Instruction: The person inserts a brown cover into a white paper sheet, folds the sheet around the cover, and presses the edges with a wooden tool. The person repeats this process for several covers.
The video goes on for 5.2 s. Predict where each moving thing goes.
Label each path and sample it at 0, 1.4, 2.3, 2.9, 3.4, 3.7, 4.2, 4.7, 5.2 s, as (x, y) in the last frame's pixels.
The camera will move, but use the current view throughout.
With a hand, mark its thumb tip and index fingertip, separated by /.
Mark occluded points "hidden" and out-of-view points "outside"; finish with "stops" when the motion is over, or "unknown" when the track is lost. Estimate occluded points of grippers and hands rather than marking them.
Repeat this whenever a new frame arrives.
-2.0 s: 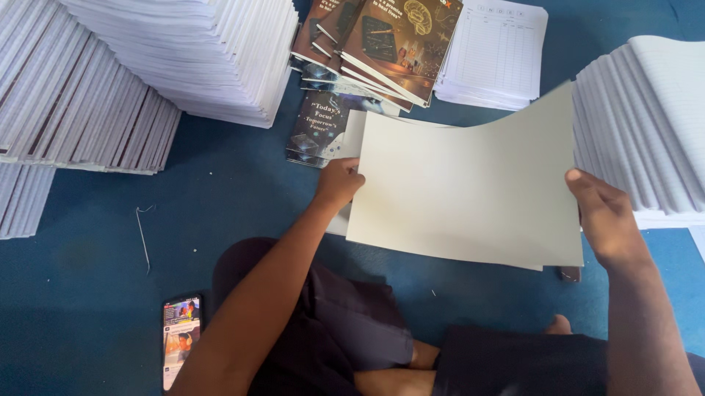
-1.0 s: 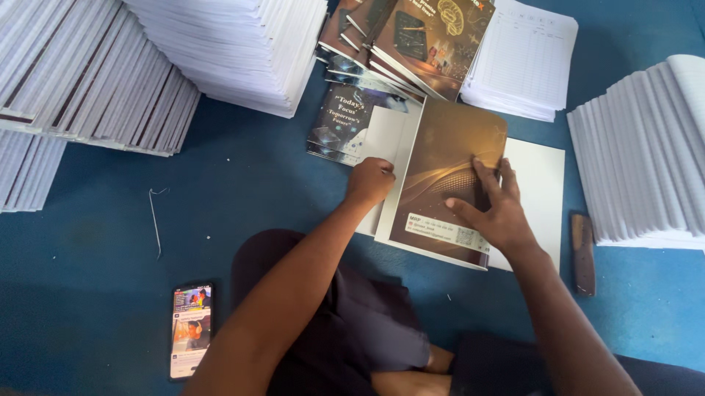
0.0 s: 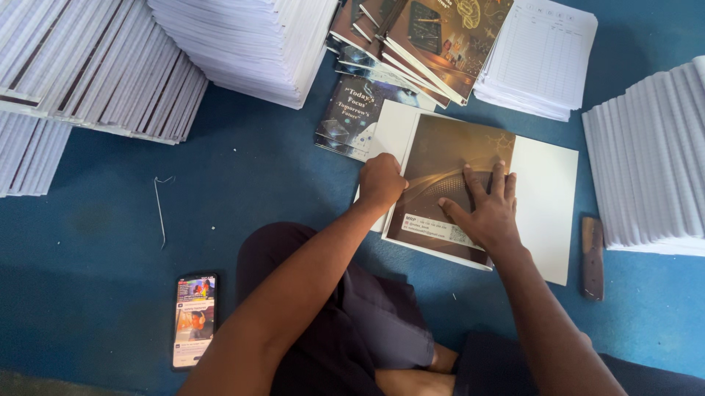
flat wooden creasing tool: (593, 257) (593, 257) (598, 263) (585, 234) (504, 222) (512, 187) (519, 136) (514, 156) (500, 227)
left hand: (406, 183)/(399, 176) (427, 179)/(406, 158) (420, 201)/(412, 170) (423, 215)/(426, 178) (426, 205)/(454, 168) (431, 200)/(455, 173) (433, 203)/(453, 172) (429, 209)/(455, 168) (425, 208)/(454, 171)
right hand: (440, 205)/(467, 167) (434, 207)/(464, 170) (582, 235)/(585, 230) (575, 237)/(579, 220) (496, 228)/(490, 202) (502, 201)/(500, 176) (511, 150)/(518, 124) (505, 167)/(499, 143) (497, 234)/(485, 214)

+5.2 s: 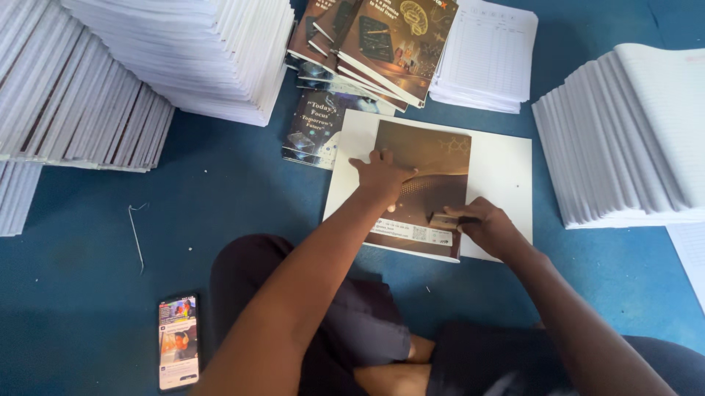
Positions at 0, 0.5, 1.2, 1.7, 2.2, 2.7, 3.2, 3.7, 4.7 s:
brown notebook cover with white inside: (420, 189) (422, 191) (419, 190) (423, 191) (425, 190) (428, 186) (441, 178) (433, 80) (369, 23)
flat wooden creasing tool: (455, 222) (458, 247) (514, 237) (553, 241) (554, 235) stops
left hand: (390, 211)/(415, 172) (390, 208)/(414, 173) (392, 213)/(413, 170) (396, 214)/(414, 170) (394, 215)/(410, 169) (403, 206)/(410, 186) (432, 219)/(443, 195) (391, 118)/(388, 106) (346, 53)/(345, 50)
right hand: (460, 229)/(446, 211) (464, 253)/(445, 235) (512, 236)/(516, 212) (555, 238)/(565, 229) (474, 214)/(479, 213) (465, 219)/(464, 216) (500, 196)/(483, 195) (492, 204)/(482, 204) (476, 211)/(483, 206)

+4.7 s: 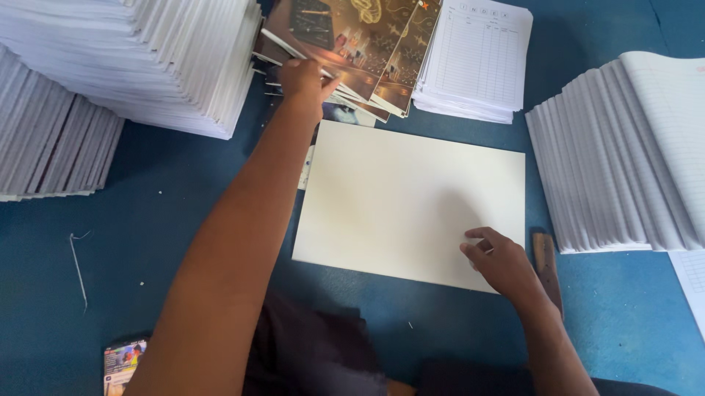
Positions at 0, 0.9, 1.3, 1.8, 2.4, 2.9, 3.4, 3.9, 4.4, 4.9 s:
brown notebook cover with white inside: (344, 31) (373, 51) (371, 59) stops
brown notebook cover with white inside: (412, 205) (412, 205) (412, 205) (417, 208) (414, 208) (418, 207) (436, 213) (452, 214) (443, 214) (434, 217)
left hand: (320, 62)/(320, 58) (356, 79)/(356, 83) (323, 119)/(329, 123) (316, 194)/(304, 192) (309, 197)/(304, 182) (319, 200)/(318, 200) (329, 199)/(327, 205) (339, 203)/(331, 205) (341, 213)/(337, 186) (348, 217)/(347, 188)
right hand: (463, 245)/(470, 235) (478, 250)/(496, 239) (494, 254)/(525, 248) (501, 255)/(525, 253) (523, 250)/(531, 239) (516, 245)/(538, 235) (535, 249)/(555, 236) (558, 244)/(561, 235) (554, 234)/(531, 206) (444, 248)/(482, 196)

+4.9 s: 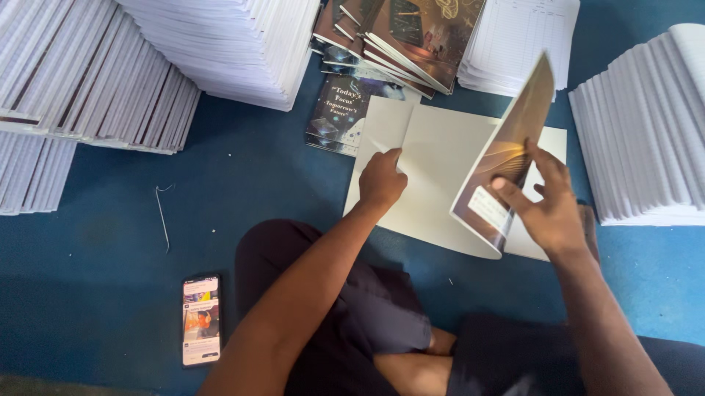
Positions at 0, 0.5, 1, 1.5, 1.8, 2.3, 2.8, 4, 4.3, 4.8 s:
brown notebook cover with white inside: (479, 176) (462, 161) (460, 165) (457, 168) (456, 168) (456, 170) (456, 170) (454, 174) (455, 173) (462, 173)
left hand: (398, 175)/(398, 148) (401, 173)/(402, 160) (397, 159)/(403, 153) (413, 168)/(406, 158) (412, 168)/(406, 157) (409, 168)/(407, 158) (403, 166)/(407, 160) (417, 165)/(413, 149) (414, 164)/(414, 159) (435, 200)/(429, 170)
right hand: (496, 186)/(532, 142) (445, 193)/(492, 130) (432, 198)/(470, 142) (427, 198)/(464, 147) (426, 199)/(462, 146) (423, 200)/(460, 148) (435, 185)/(467, 148) (444, 183)/(477, 145) (464, 172)/(486, 145) (571, 228)/(580, 221)

